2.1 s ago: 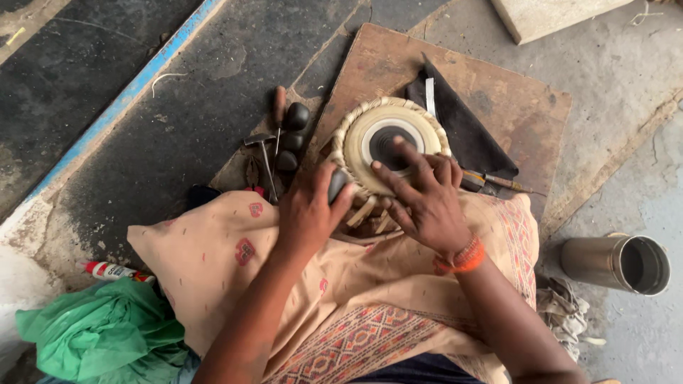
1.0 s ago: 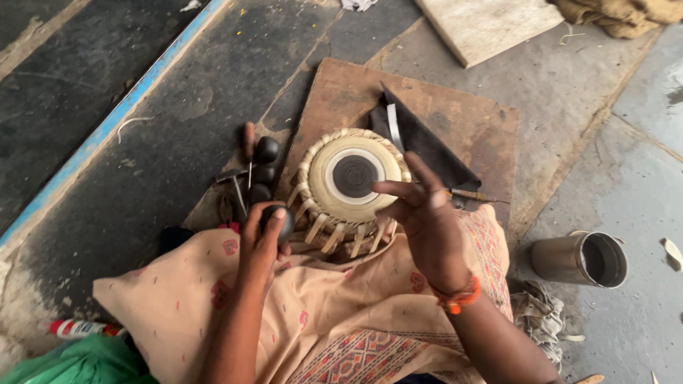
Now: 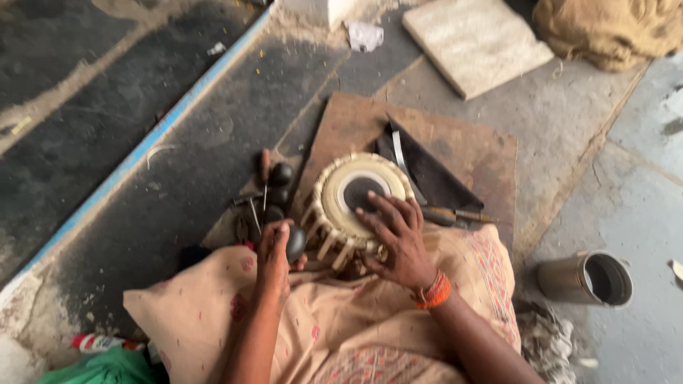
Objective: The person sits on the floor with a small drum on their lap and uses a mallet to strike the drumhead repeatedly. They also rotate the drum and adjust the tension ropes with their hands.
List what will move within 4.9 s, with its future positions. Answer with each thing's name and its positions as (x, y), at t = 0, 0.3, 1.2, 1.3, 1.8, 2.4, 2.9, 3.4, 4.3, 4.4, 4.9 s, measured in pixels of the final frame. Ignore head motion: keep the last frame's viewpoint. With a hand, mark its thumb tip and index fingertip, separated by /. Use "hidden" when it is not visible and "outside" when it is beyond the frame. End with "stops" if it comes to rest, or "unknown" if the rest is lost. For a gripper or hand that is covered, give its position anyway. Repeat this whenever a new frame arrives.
smooth black stone: (292, 242) (293, 241) (289, 241) (288, 241) (288, 241) (289, 241) (285, 243) (283, 243) (285, 247) (286, 248) (305, 266)
left hand: (283, 223)/(290, 223) (287, 226)/(286, 225) (287, 228)/(281, 228) (284, 226)/(280, 228) (282, 226)/(279, 228) (281, 226)/(279, 228) (271, 224)/(278, 228) (271, 224)/(281, 228) (274, 223)/(289, 233) (273, 223)/(288, 234) (306, 244)/(307, 234)
right hand: (362, 252)/(359, 210) (362, 252)/(360, 210) (367, 254)/(379, 199) (394, 240)/(403, 187) (382, 245)/(382, 197) (376, 245)/(377, 202) (387, 237)/(382, 193) (360, 249)/(361, 205) (378, 246)/(377, 207) (374, 245)/(371, 207) (368, 248)/(363, 209)

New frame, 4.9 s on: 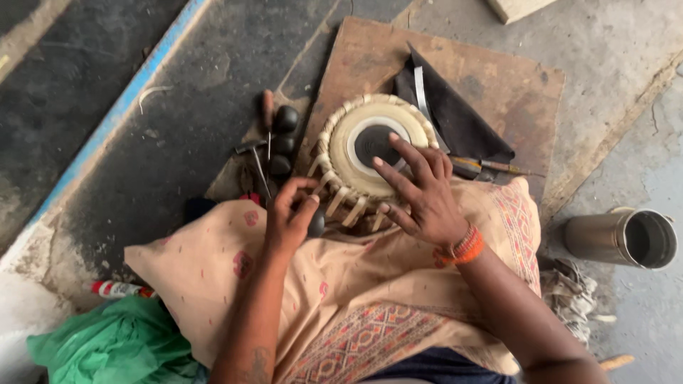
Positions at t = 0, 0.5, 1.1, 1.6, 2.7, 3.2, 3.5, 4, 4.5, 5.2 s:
small tabla drum with laced rim: (375, 156) (375, 156) (375, 156) (374, 142) (376, 158) stops
smooth black stone: (314, 220) (317, 224) (296, 215) hidden hidden (296, 189) (286, 190) (288, 202) (291, 215) (291, 220)
left hand: (314, 197)/(315, 186) (321, 202)/(324, 195) (300, 191)/(303, 187) (358, 183)/(312, 128) (363, 196)/(316, 140) (308, 158)/(294, 138) (291, 156)/(291, 153) (296, 169)/(297, 165) (301, 185)/(302, 178) (302, 193)/(303, 184)
right hand: (380, 205)/(376, 162) (389, 209)/(388, 156) (390, 210)/(385, 162) (415, 144)/(412, 97) (391, 184)/(385, 137) (403, 185)/(408, 135) (474, 171)/(447, 133) (427, 219)/(416, 178) (417, 226)/(412, 187) (393, 236)/(381, 193)

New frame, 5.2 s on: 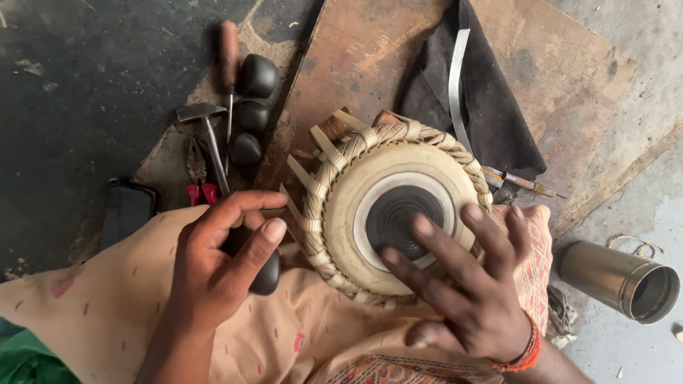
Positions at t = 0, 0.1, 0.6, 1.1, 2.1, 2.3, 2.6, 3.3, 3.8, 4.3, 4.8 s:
small tabla drum with laced rim: (397, 213) (397, 213) (397, 213) (397, 213) (397, 213) (397, 213) (397, 213) (380, 202) (359, 160) (375, 167) (378, 166)
smooth black stone: (260, 267) (260, 263) (262, 256) (259, 251) (249, 205) (250, 194) (251, 181) hidden hidden hidden hidden
left hand: (278, 229)/(280, 206) (279, 223)/(281, 201) (280, 215)/(282, 195) (269, 208)/(273, 191) (238, 160)/(253, 158) (240, 153)/(251, 149) (243, 142)/(249, 137) (420, 131)/(421, 124) (452, 123)/(448, 115) (456, 148)/(450, 138) (429, 114)/(432, 107)
right hand: (405, 336)/(391, 248) (389, 314)/(379, 222) (430, 313)/(432, 225) (399, 312)/(406, 238) (420, 298)/(432, 207) (384, 287)/(394, 211) (411, 251)/(423, 178) (440, 171)/(465, 125) (430, 122)/(421, 88) (440, 146)/(433, 100) (450, 130)/(435, 94)

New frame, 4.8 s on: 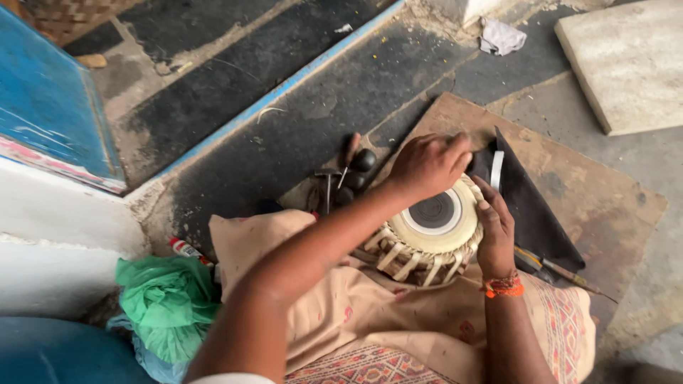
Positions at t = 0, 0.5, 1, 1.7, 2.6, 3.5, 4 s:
small tabla drum with laced rim: (429, 219) (419, 217) (421, 221) (419, 224) (406, 220) (416, 219) (421, 225)
left hand: (467, 188)/(470, 184) (476, 209)/(476, 204) (464, 190)/(462, 184) (454, 185)/(447, 176) (466, 206)/(455, 203) (486, 214)/(479, 206) (482, 190)/(477, 183)
right hand: (484, 202)/(475, 181) (482, 206)/(468, 184) (477, 205)/(467, 184) (476, 206)/(466, 185) (458, 206)/(453, 183) (482, 202)/(466, 184) (478, 208)/(472, 186)

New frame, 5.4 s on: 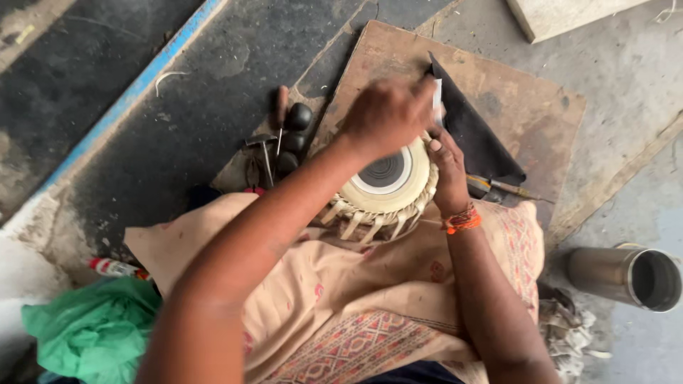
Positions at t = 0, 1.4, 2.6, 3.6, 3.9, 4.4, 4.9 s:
smooth black stone: hidden hidden (390, 162) (410, 170) (407, 171) (406, 112) (399, 115)
small metal hammer: (265, 154) (265, 154) hidden (19, 74) hidden hidden hidden
left hand: (442, 128)/(436, 119) (441, 125)/(440, 117) (288, 95)/(280, 103) (126, 39)/(113, 36) (348, 125)/(342, 96) (344, 123)/(335, 123) (365, 125)/(376, 120)
right hand: (430, 150)/(423, 130) (428, 145)/(416, 128) (376, 170)/(380, 137) (397, 174)/(397, 147) (387, 185)/(381, 157) (386, 143)/(386, 125) (339, 188)/(341, 174)

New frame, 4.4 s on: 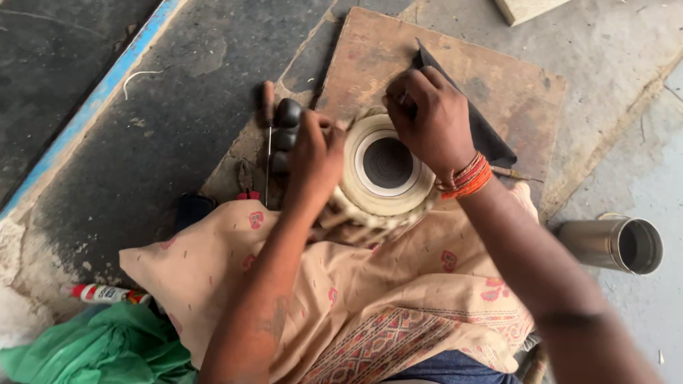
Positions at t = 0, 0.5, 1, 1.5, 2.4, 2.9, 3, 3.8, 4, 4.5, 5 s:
smooth black stone: (406, 103) (401, 107) (395, 111) (383, 107) (362, 99) hidden hidden hidden hidden hidden hidden
left hand: (340, 118)/(328, 117) (362, 119)/(372, 113) (351, 123)/(357, 115) (349, 121)/(356, 114) (336, 118)/(344, 113) (333, 119)/(344, 117) (335, 119)/(345, 117) (340, 118)/(334, 126) (351, 124)/(346, 121) (345, 125)/(334, 117) (346, 122)/(344, 130)
right hand: (387, 136)/(386, 117) (347, 187)/(349, 172) (367, 138)/(377, 120) (341, 194)/(346, 176) (341, 127)/(343, 106) (350, 178)/(346, 154) (359, 170)/(357, 146) (384, 149)/(390, 128) (401, 159)/(397, 130) (360, 133)/(362, 110) (340, 185)/(332, 163)

